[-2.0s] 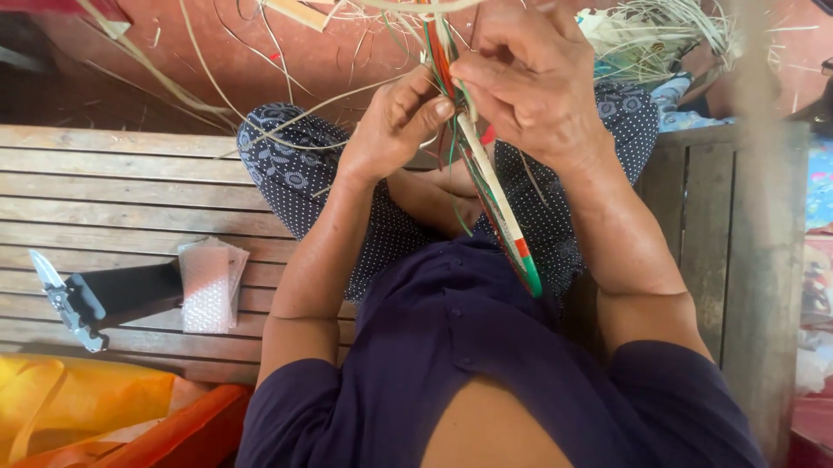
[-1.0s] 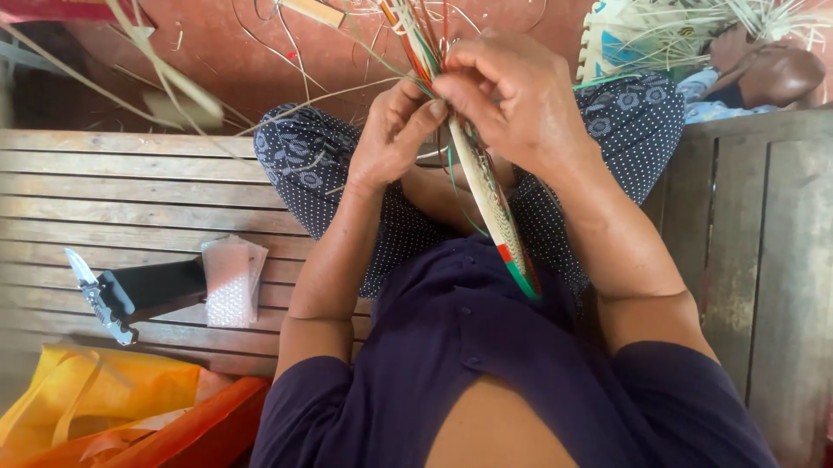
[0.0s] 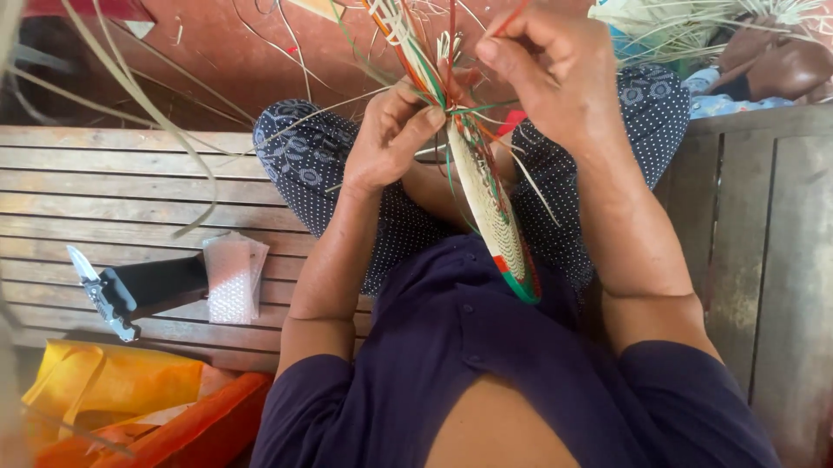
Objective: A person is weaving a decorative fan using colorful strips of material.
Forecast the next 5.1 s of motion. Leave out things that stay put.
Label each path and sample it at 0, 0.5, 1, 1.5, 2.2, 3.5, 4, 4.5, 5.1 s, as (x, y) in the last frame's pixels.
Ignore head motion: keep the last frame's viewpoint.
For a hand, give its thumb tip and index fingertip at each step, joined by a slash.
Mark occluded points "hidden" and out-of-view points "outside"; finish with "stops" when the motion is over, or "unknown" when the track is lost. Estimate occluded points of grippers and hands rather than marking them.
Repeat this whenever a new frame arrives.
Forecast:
woven fan with colorful strips: (484, 179) (475, 173) (476, 168) (477, 169) (479, 170) (489, 165) (482, 135) (499, 170) (502, 174)
left hand: (444, 109)/(463, 103) (436, 104)/(451, 92) (441, 96)/(454, 95) (446, 96)/(459, 90) (448, 98)/(466, 79) (482, 73)/(505, 68) (470, 78)/(493, 79) (463, 88)/(485, 79) (471, 87)/(490, 59)
right hand: (481, 42)/(490, 63) (476, 37)/(519, 35) (457, 64)/(473, 73) (441, 69)/(459, 71) (469, 49)/(461, 56) (488, 61)/(478, 81) (442, 190)/(451, 188) (497, 105)/(502, 106) (487, 109)/(508, 111)

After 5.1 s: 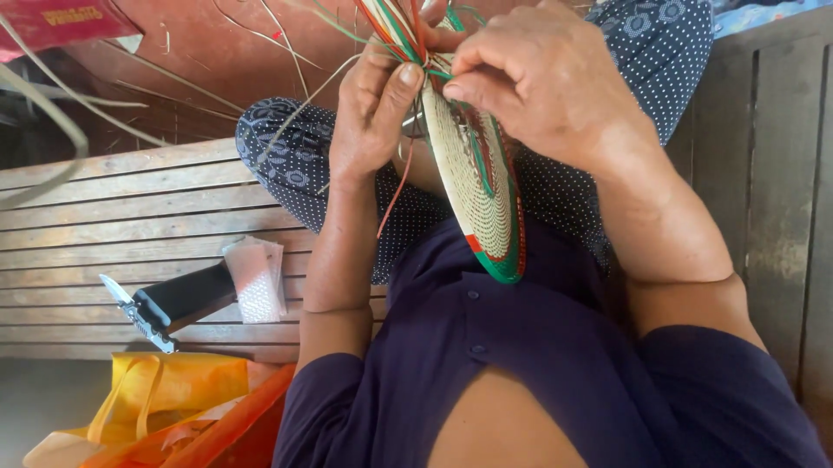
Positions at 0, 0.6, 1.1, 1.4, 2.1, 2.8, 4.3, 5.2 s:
woven fan with colorful strips: (474, 156) (468, 151) (475, 146) (440, 144) (455, 144) (457, 137) (415, 157) (442, 152)
left hand: (419, 68)/(438, 28) (408, 66)/(429, 39) (406, 34)/(413, 51) (350, 35)/outside (394, 31)/(365, 63) (426, 54)/(411, 71) (410, 56)/(407, 74) (412, 70)/(405, 94)
right hand: (446, 86)/(470, 84) (429, 71)/(430, 79) (377, 12)/(358, 20) outside (466, 1)/outside (482, 1)/(503, 12) (395, 116)/(405, 120) (431, 120)/(438, 72)

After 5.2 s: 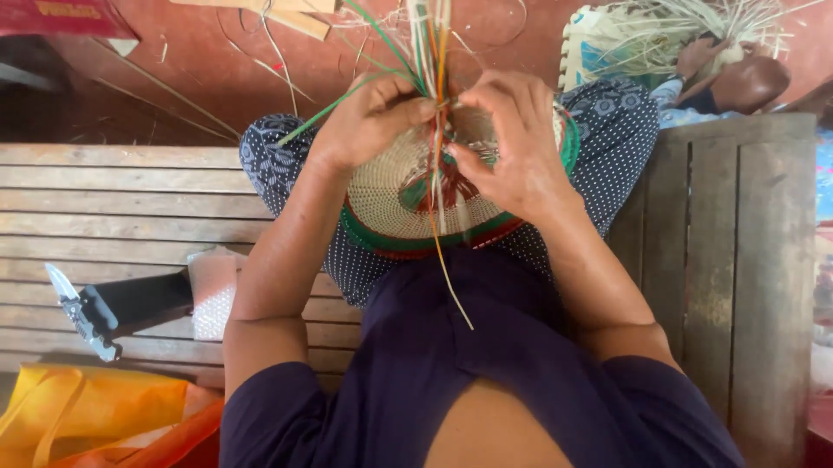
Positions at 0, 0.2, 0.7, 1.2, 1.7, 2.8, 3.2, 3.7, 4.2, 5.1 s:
woven fan with colorful strips: (453, 175) (451, 175) (445, 175) (441, 175) (439, 175) (443, 173) (445, 176) (437, 184) (460, 181) (457, 186)
left hand: (437, 104)/(426, 123) (445, 109)/(433, 131) (440, 104)/(417, 123) (440, 102)/(405, 118) (440, 103)/(418, 120) (432, 97)/(410, 123) (433, 102)/(420, 139) (426, 98)/(439, 106) (420, 112)/(392, 131) (415, 125)/(416, 134)
right hand: (451, 146)/(462, 108) (446, 116)/(446, 105) (439, 113)/(437, 123) (435, 119)/(446, 107) (445, 111)/(444, 104) (443, 80)/(436, 63) (411, 101)/(426, 123) (425, 147)/(426, 144) (423, 82)/(422, 100) (424, 110)/(436, 99)

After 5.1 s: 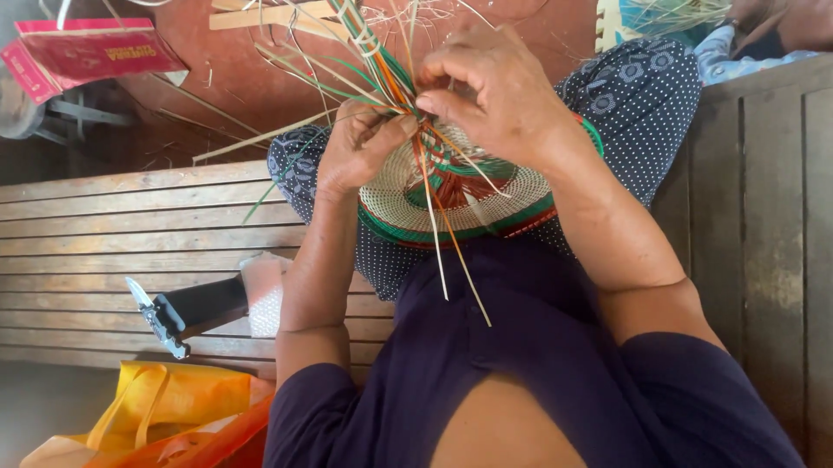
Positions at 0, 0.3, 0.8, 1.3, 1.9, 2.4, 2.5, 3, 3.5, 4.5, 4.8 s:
woven fan with colorful strips: (462, 175) (460, 174) (447, 189) (465, 178) (460, 166) (459, 180) (464, 184) (478, 184) (488, 190) (457, 196) (494, 215)
left hand: (415, 119)/(418, 128) (416, 115)/(396, 139) (415, 109)/(431, 108) (421, 115)/(395, 139) (400, 117)/(409, 85) (404, 122)/(422, 76) (412, 127)/(444, 119) (427, 136)/(442, 125) (437, 132)/(460, 117) (432, 113)/(446, 113) (431, 116)/(433, 125)
right hand: (417, 104)/(428, 91) (407, 106)/(413, 101) (425, 157)/(435, 161) (420, 90)/(421, 106) (508, 159)/(478, 120) (469, 230)/(462, 187) (471, 185)/(472, 141) (462, 110)/(466, 131) (469, 87)/(466, 94) (442, 177)/(467, 178) (464, 176)/(421, 198)

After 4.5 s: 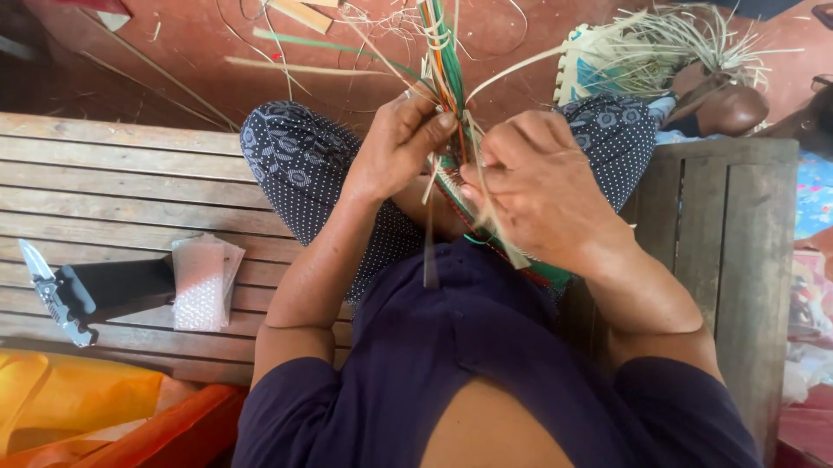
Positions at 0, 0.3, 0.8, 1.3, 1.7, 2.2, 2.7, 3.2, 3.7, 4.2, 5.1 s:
woven fan with colorful strips: (466, 202) (508, 224) (499, 204) (496, 200) (493, 196) (489, 195) (499, 224) (446, 128) (444, 191) (447, 195) (428, 198)
left hand: (455, 117)/(464, 121) (458, 120)/(449, 130) (454, 122)/(452, 136) (447, 119)/(441, 139) (439, 127)/(444, 127) (438, 121)/(421, 143) (429, 115)/(441, 107) (400, 83)/(411, 22) (430, 135)/(440, 140) (438, 147)/(448, 141) (427, 126)/(434, 124)
right hand: (459, 180)/(480, 185) (497, 181)/(454, 195) (488, 139)/(470, 137) (465, 122)/(457, 121) (464, 84)/(455, 105) (439, 115)/(441, 101) (451, 180)/(448, 172) (417, 221)/(410, 200) (456, 130)/(459, 122) (465, 131)/(473, 145) (445, 148)/(430, 101)

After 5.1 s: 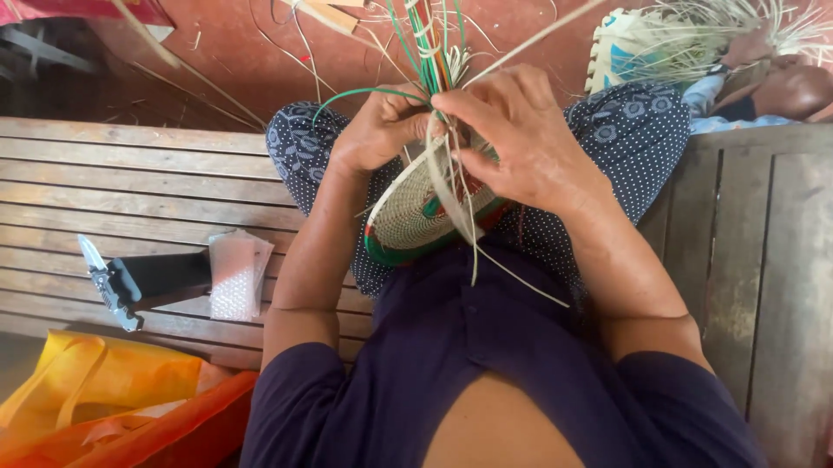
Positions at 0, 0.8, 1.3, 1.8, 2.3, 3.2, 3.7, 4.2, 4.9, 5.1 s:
woven fan with colorful strips: (442, 195) (445, 187) (449, 188) (448, 180) (444, 182) (451, 186) (447, 184) (470, 169) (467, 176) (464, 175)
left hand: (441, 122)/(448, 120) (445, 121)/(446, 122) (449, 122)/(450, 125) (439, 106)/(426, 130) (436, 104)/(447, 117) (441, 117)/(424, 138) (435, 106)/(418, 130) (444, 93)/(447, 123) (456, 103)/(437, 128) (455, 100)/(428, 125)
right hand: (459, 144)/(440, 98) (459, 139)/(443, 113) (446, 107)/(451, 115) (453, 125)/(457, 116) (435, 154)/(438, 145) (438, 104)/(434, 96) (451, 128)/(432, 127) (488, 78)/(484, 86) (451, 97)/(459, 93) (455, 85)/(466, 105)

